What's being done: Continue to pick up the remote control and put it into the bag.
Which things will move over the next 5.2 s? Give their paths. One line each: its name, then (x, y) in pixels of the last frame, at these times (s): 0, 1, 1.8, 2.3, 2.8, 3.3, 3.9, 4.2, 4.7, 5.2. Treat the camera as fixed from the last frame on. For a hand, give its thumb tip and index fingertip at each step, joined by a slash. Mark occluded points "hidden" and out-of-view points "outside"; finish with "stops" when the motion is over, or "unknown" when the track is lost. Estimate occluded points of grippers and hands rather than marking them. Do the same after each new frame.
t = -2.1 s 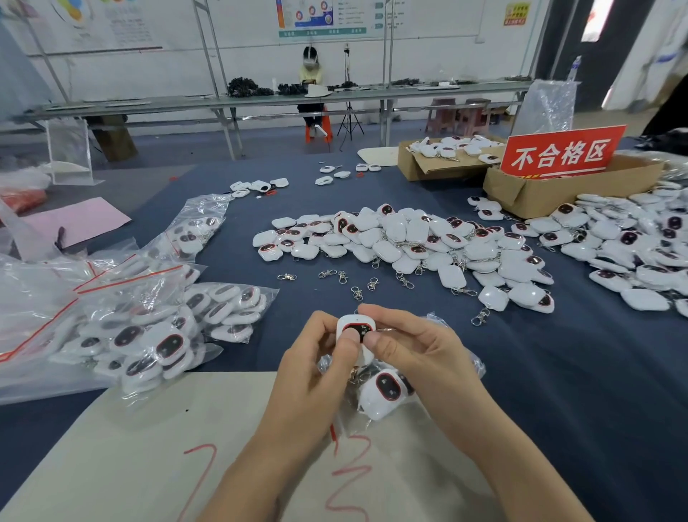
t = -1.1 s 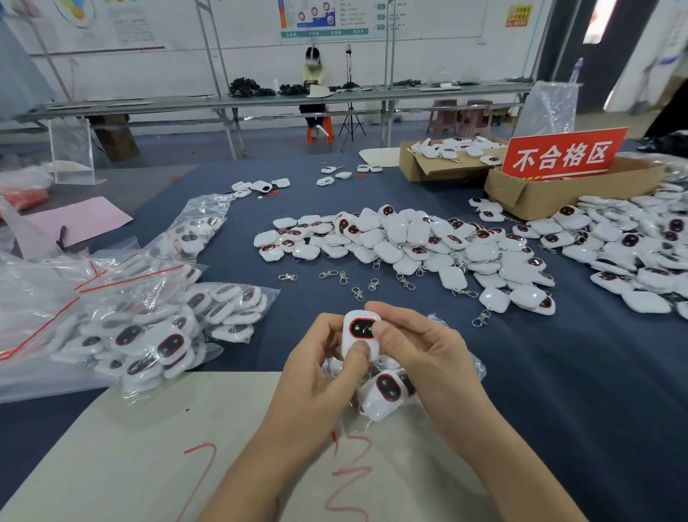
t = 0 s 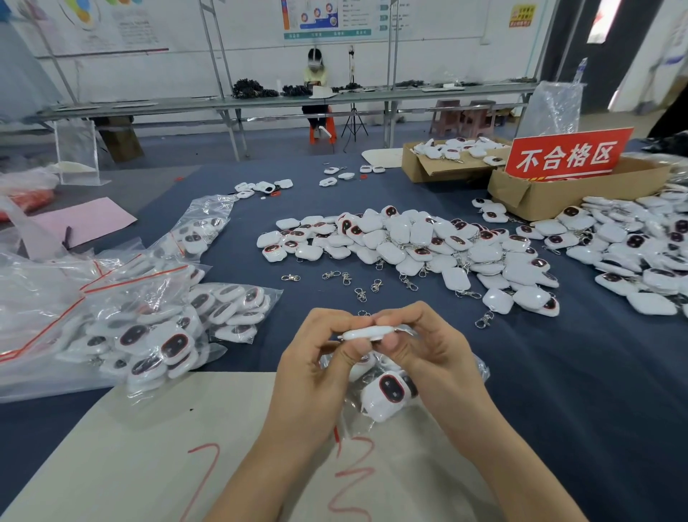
white keychain remote with red-rimmed black buttons: (369, 334) (360, 328) (354, 336) (369, 333) (363, 333) (366, 333) (359, 329) (365, 332) (358, 345) (364, 328)
left hand: (364, 338)/(372, 328) (355, 332)/(364, 315) (339, 323)/(357, 311) (358, 319)/(373, 323) (357, 344)/(360, 305) (356, 333)/(361, 329) (354, 330)/(360, 312) (360, 339)/(357, 334) (339, 316)/(351, 315) (346, 317)/(359, 316)
right hand: (382, 336)/(380, 331) (374, 336)/(366, 307) (371, 333)/(352, 309) (381, 341)/(382, 334) (372, 330)/(377, 323) (371, 341)/(373, 319) (360, 335)/(364, 318) (372, 334)/(377, 333) (369, 327)/(359, 319) (383, 331)/(368, 324)

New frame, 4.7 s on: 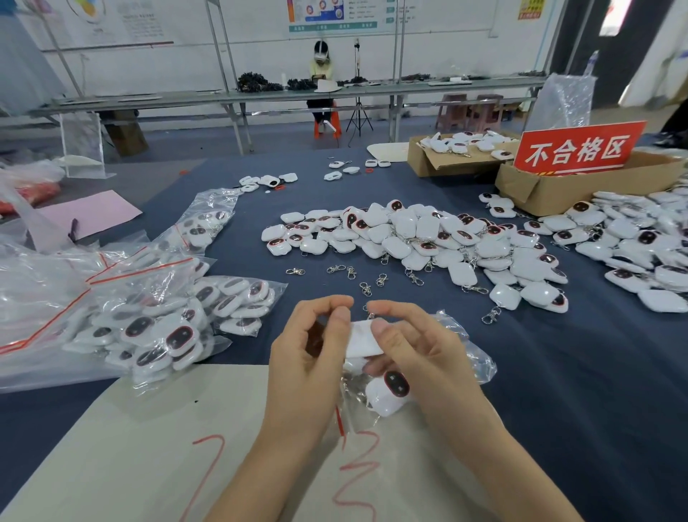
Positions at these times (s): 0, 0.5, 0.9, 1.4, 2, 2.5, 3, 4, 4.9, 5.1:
white keychain remote with red-rimmed black buttons: (363, 338) (370, 321) (370, 341) (366, 324) (288, 323) (284, 318) (292, 326) hidden (369, 356) (369, 356)
clear zip bag with red seal, holding remotes: (401, 376) (401, 376) (401, 376) (401, 376) (401, 376) (401, 376) (401, 376) (416, 355) (407, 367) (407, 367)
left hand: (345, 309)/(357, 308) (352, 310)/(365, 309) (350, 306)/(365, 328) (379, 328)/(387, 315) (281, 308)/(294, 294) (271, 307)/(285, 289) (286, 322)/(293, 313) (343, 339)/(360, 340) (286, 335)/(314, 329) (286, 336)/(313, 332)
right hand: (375, 321)/(365, 313) (389, 324)/(374, 317) (382, 317)/(371, 318) (390, 308)/(380, 332) (484, 297)/(471, 281) (500, 303)/(484, 286) (411, 332)/(379, 323) (363, 359)/(348, 372) (508, 318)/(524, 301) (508, 299)/(528, 284)

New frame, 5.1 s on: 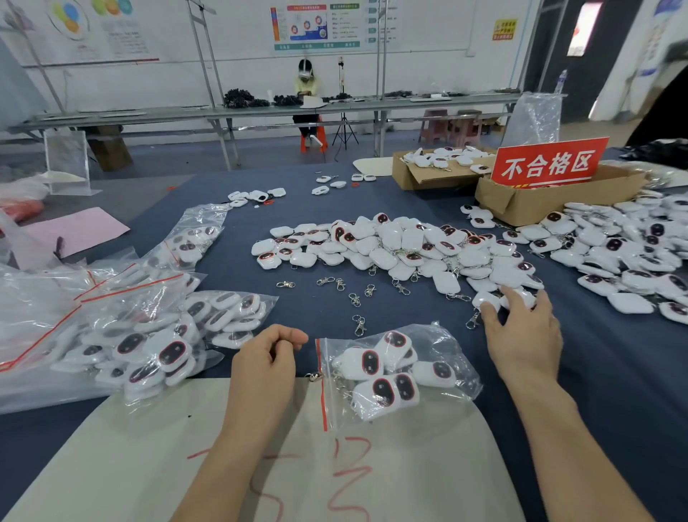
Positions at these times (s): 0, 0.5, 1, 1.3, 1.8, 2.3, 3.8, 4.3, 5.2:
white keychain remote with red-rimmed black buttons: (518, 298) (502, 304) (388, 324) (363, 336) (344, 324) (340, 328) (342, 315) (343, 323) (340, 322)
left hand: (278, 348)/(304, 343) (280, 347)/(307, 343) (373, 360)/(376, 325) (361, 348)/(361, 335) (337, 326)/(348, 321) (334, 331)/(346, 325) (347, 326)/(350, 311) (346, 333)/(354, 321) (341, 325)/(347, 320)
right hand: (489, 306)/(507, 290) (492, 305)/(500, 285) (387, 298)/(370, 308) (377, 299)/(345, 324) (356, 317)/(338, 322) (351, 329)/(331, 321) (363, 313)/(341, 303) (362, 317)/(357, 322) (370, 325)/(357, 327)

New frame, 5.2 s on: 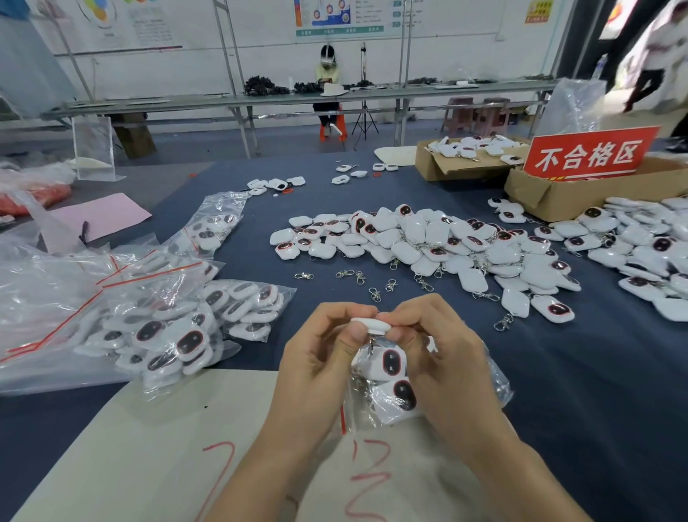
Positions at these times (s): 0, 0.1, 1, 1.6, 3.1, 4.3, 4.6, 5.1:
white keychain remote with red-rimmed black buttons: (371, 325) (363, 321) (372, 323) (368, 336) (317, 336) (359, 394) (373, 395) (371, 398)
clear zip bag with red seal, holding remotes: (409, 378) (409, 378) (409, 378) (409, 378) (431, 367) (422, 374) stops
left hand: (365, 323)/(370, 318) (349, 318)/(364, 317) (365, 335)/(371, 305) (346, 309)/(370, 323) (317, 326)/(324, 324) (340, 375)/(345, 378) (348, 370)/(359, 377) (357, 368)/(355, 378)
right hand: (395, 324)/(382, 326) (379, 319)/(367, 316) (397, 322)/(386, 311) (393, 314)/(376, 306) (365, 379)/(352, 394) (511, 320)/(508, 291) (521, 319)/(528, 297) (526, 317)/(538, 300)

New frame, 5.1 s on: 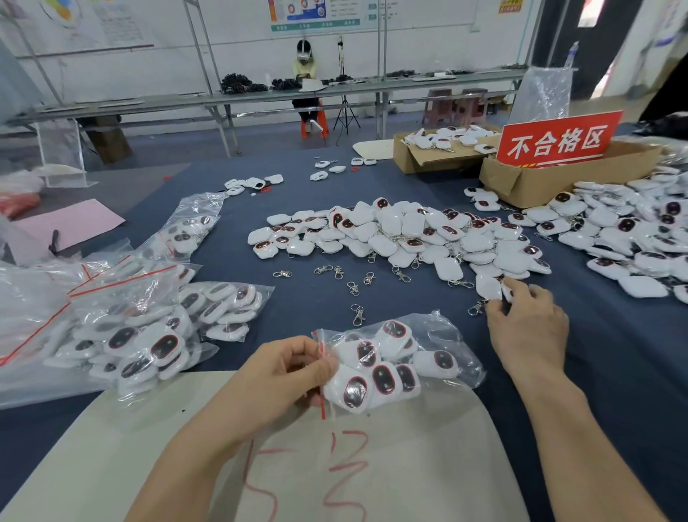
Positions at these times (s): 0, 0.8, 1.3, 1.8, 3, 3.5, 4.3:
white keychain remote with red-rimmed black buttons: (347, 390) (363, 389) stops
white keychain remote with red-rimmed black buttons: (509, 291) (506, 292) (482, 273) (391, 279) (331, 317) (331, 324) (332, 317)
left hand: (333, 361)/(332, 372) (327, 354)/(327, 367) (320, 326)/(326, 367) (277, 298)/(296, 304) (331, 316)/(343, 309) (335, 321)/(343, 321) (344, 328)/(351, 308)
right hand: (498, 302)/(510, 284) (493, 294)/(512, 272) (469, 273)/(487, 242) (385, 299)/(388, 250) (357, 304)/(344, 296) (346, 314)/(329, 310) (352, 309)/(336, 298)

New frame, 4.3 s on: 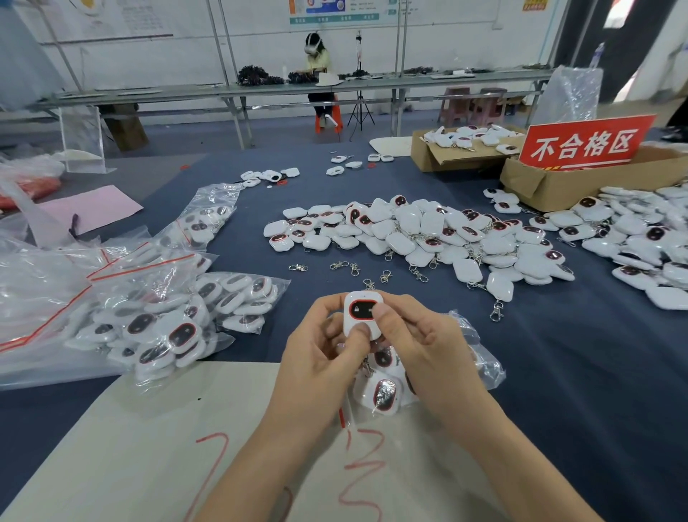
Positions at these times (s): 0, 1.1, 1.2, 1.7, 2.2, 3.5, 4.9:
white keychain remote with red-rimmed black buttons: (363, 314) (363, 312) (365, 306) (361, 313) (370, 318) (360, 313) (255, 303)
left hand: (365, 326)/(372, 305) (354, 322)/(361, 304) (355, 315)/(361, 295) (349, 314)/(369, 307) (351, 312)/(378, 314) (351, 313)/(354, 295) (268, 274)/(274, 277)
right hand: (373, 307)/(359, 294) (377, 313)/(368, 300) (379, 310)/(368, 294) (362, 325)/(363, 302) (374, 323)/(368, 304) (362, 327)/(378, 315) (479, 267)/(475, 243)

